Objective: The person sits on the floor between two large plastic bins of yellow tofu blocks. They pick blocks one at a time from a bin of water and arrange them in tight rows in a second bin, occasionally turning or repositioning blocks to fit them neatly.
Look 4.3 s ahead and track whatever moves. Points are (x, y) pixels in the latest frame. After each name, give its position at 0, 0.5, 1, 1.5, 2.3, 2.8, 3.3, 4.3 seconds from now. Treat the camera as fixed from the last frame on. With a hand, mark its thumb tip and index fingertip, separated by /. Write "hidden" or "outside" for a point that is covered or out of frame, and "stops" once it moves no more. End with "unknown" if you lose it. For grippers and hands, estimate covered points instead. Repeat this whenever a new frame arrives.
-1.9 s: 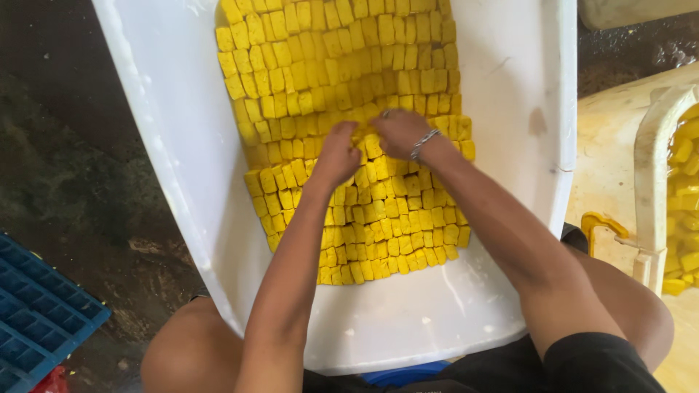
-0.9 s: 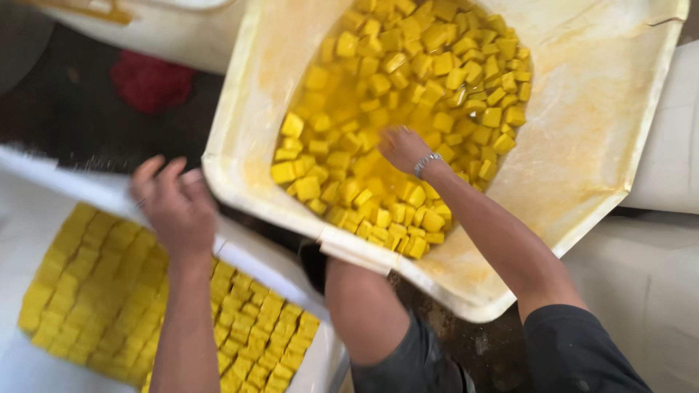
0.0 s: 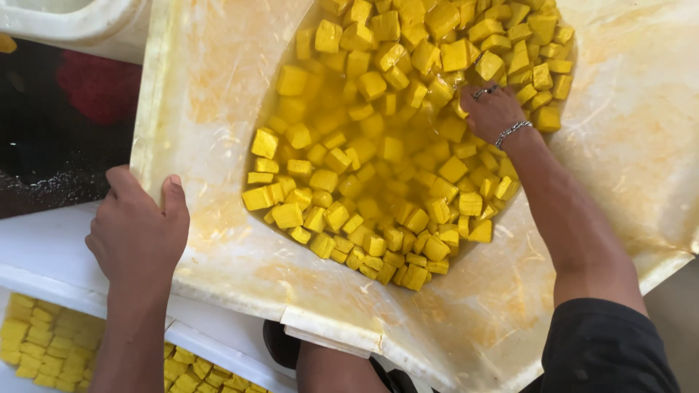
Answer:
stack of yellow tofu blocks: (462, 106) (450, 68) (457, 65) (423, 57) (391, 40) (366, 68) (363, 89) (72, 306)
left hand: (174, 184)/(134, 185) (168, 192)/(126, 195) (175, 187)/(135, 187) (178, 185)/(140, 186) (182, 181)/(144, 184) (184, 180)/(146, 186) (192, 172)/(154, 177) outside
right hand: (470, 121)/(468, 103) (456, 77)/(447, 56) (459, 75)/(456, 53) (425, 73)/(421, 45) (395, 53)/(399, 14) (361, 92)/(373, 55) (373, 119)/(358, 81) (112, 324)/(48, 288)

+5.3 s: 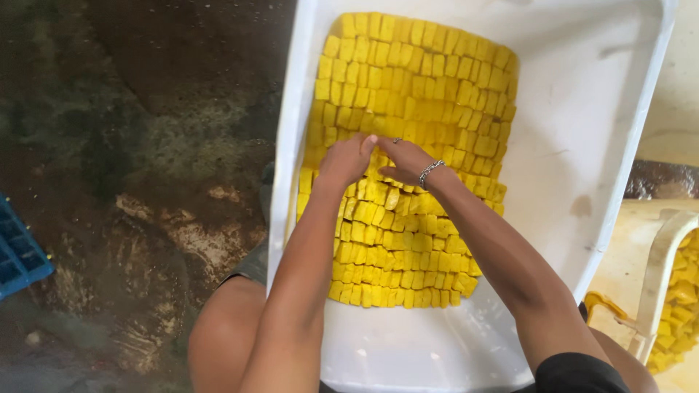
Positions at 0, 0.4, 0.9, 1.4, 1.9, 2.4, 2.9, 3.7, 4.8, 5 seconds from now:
stack of yellow tofu blocks: hidden hidden hidden hidden hidden hidden (532, 242) (589, 254) (473, 189) (436, 166)
left hand: (370, 139)/(365, 142) (366, 176)/(365, 167) (440, 95)/(431, 83) (609, 237)/(625, 207) (608, 225)/(615, 209) (612, 227)/(617, 210) (616, 227)/(617, 212) (625, 223)/(627, 206) (428, 170)/(460, 168) (389, 147)/(424, 166)
right hand: (379, 176)/(378, 150) (378, 187)/(384, 170) (576, 158)/(590, 133) (637, 308)/(637, 302) (553, 262)/(568, 264) (565, 225)/(581, 232) (522, 248)/(540, 239) (570, 261)/(597, 253) (454, 211)/(494, 198) (414, 192)/(456, 163)

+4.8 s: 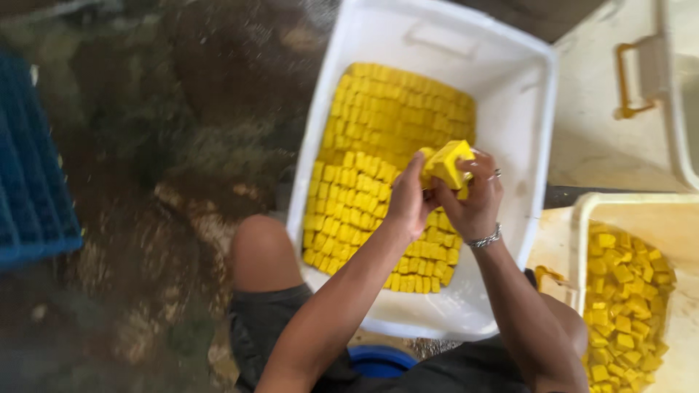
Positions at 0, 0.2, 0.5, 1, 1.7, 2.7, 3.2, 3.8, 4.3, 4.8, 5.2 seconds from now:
stack of yellow tofu blocks: (448, 165) (422, 150) (352, 141) hidden hidden hidden hidden hidden hidden hidden hidden
stack of yellow tofu blocks: hidden hidden hidden hidden hidden hidden (499, 284) (500, 279) (481, 271) (544, 272) (529, 266)
left hand: (416, 155)/(439, 158) (390, 135)/(414, 156) (295, 95)/(311, 96) (308, 98)/(322, 100) (444, 176)/(442, 171) (557, 249)/(548, 244) (555, 248)/(547, 242) (558, 246)/(553, 244) (559, 247)/(554, 245) (559, 250)/(554, 248) (560, 252)/(556, 250)
right hand: (434, 181)/(459, 161) (406, 171)/(435, 142) (348, 156)/(357, 132) (323, 157)/(325, 157) (549, 204)/(557, 186) (505, 269)/(520, 269) (492, 282)/(507, 280) (488, 282)/(506, 279) (464, 276)/(489, 270) (527, 277)/(553, 269) (511, 277)/(537, 260)

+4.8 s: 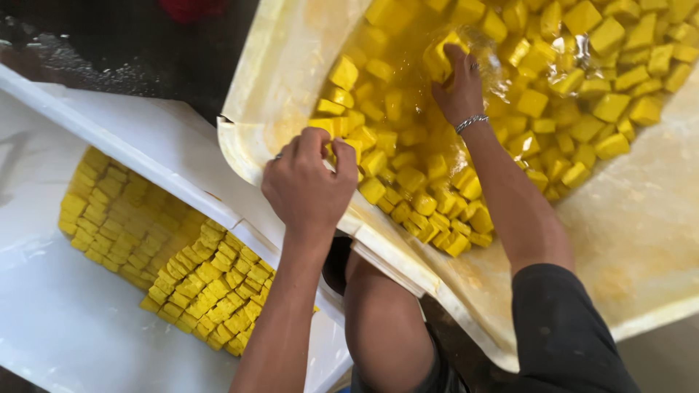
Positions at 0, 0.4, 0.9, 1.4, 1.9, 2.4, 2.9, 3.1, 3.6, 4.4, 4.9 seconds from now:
stack of yellow tofu blocks: (443, 57) (429, 65) (447, 39) (176, 212) (181, 289) (224, 271) (227, 245) (166, 201) (228, 164) hidden hidden
left hand: (333, 139)/(327, 145) (336, 143)/(330, 145) (348, 134)/(338, 131) (142, 225)/(173, 187) (177, 286)/(186, 261) (206, 276)/(216, 246) (197, 268)/(214, 231) (141, 238)/(167, 192) (196, 172)/(198, 157) (234, 169)/(227, 160) (263, 134)/(237, 103)
right hand: (438, 84)/(445, 44) (430, 97)/(426, 52) (418, 72)/(463, 9) (208, 242)/(161, 226) (186, 316)/(144, 315) (235, 289)/(203, 278) (256, 262)/(217, 236) (208, 228)/(153, 190) (253, 154)/(235, 156) (210, 207)/(185, 196) (579, 67)/(578, 49)

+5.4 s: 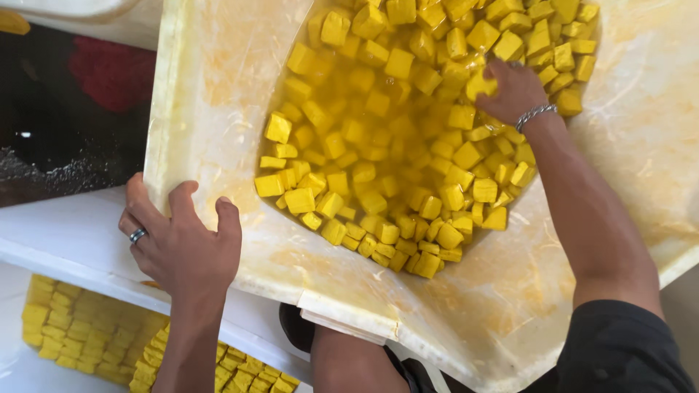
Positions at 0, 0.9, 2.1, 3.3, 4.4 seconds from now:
stack of yellow tofu blocks: (481, 85) (397, 59) (376, 90) (383, 127) (163, 259)
left hand: (223, 206)/(193, 194) (221, 211)/(200, 200) (227, 202)/(205, 192) (237, 188)/(215, 185) (133, 327)/(132, 318)
right hand: (475, 96)/(484, 74) (400, 79)/(394, 57) (382, 114)/(378, 78) (383, 153)/(393, 98) (189, 264)/(148, 254)

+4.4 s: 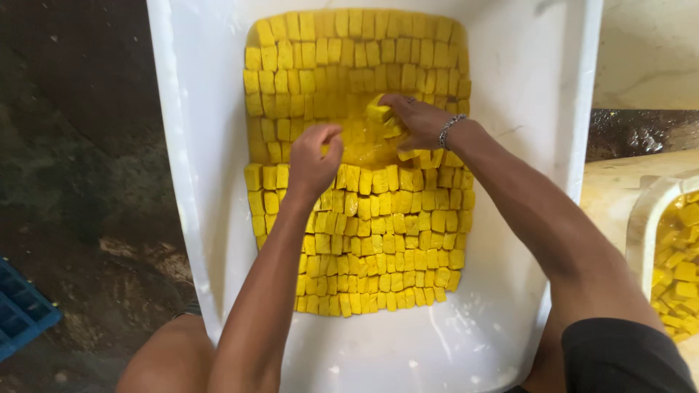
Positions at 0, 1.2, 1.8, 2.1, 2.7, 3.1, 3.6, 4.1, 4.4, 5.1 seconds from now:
stack of yellow tofu blocks: (389, 122) (383, 159) hidden hidden hidden hidden hidden hidden hidden hidden
stack of yellow tofu blocks: hidden hidden hidden hidden (562, 247) (536, 218) (511, 226) (542, 225) (501, 210) (580, 207)
left hand: (336, 137)/(336, 129) (367, 167)/(369, 155) (633, 220)/(623, 222) (612, 212)/(604, 213) (613, 212)/(605, 212) (614, 214)/(607, 213) (618, 217)/(610, 216) stops
right hand: (399, 150)/(382, 104) (399, 170)/(395, 159) (589, 266)/(590, 255) (526, 271)/(529, 256) (553, 244)/(565, 240) (528, 221)/(548, 213) (497, 239)/(516, 221) (523, 231)/(547, 220) (489, 223)/(501, 208) (560, 207)/(600, 206)

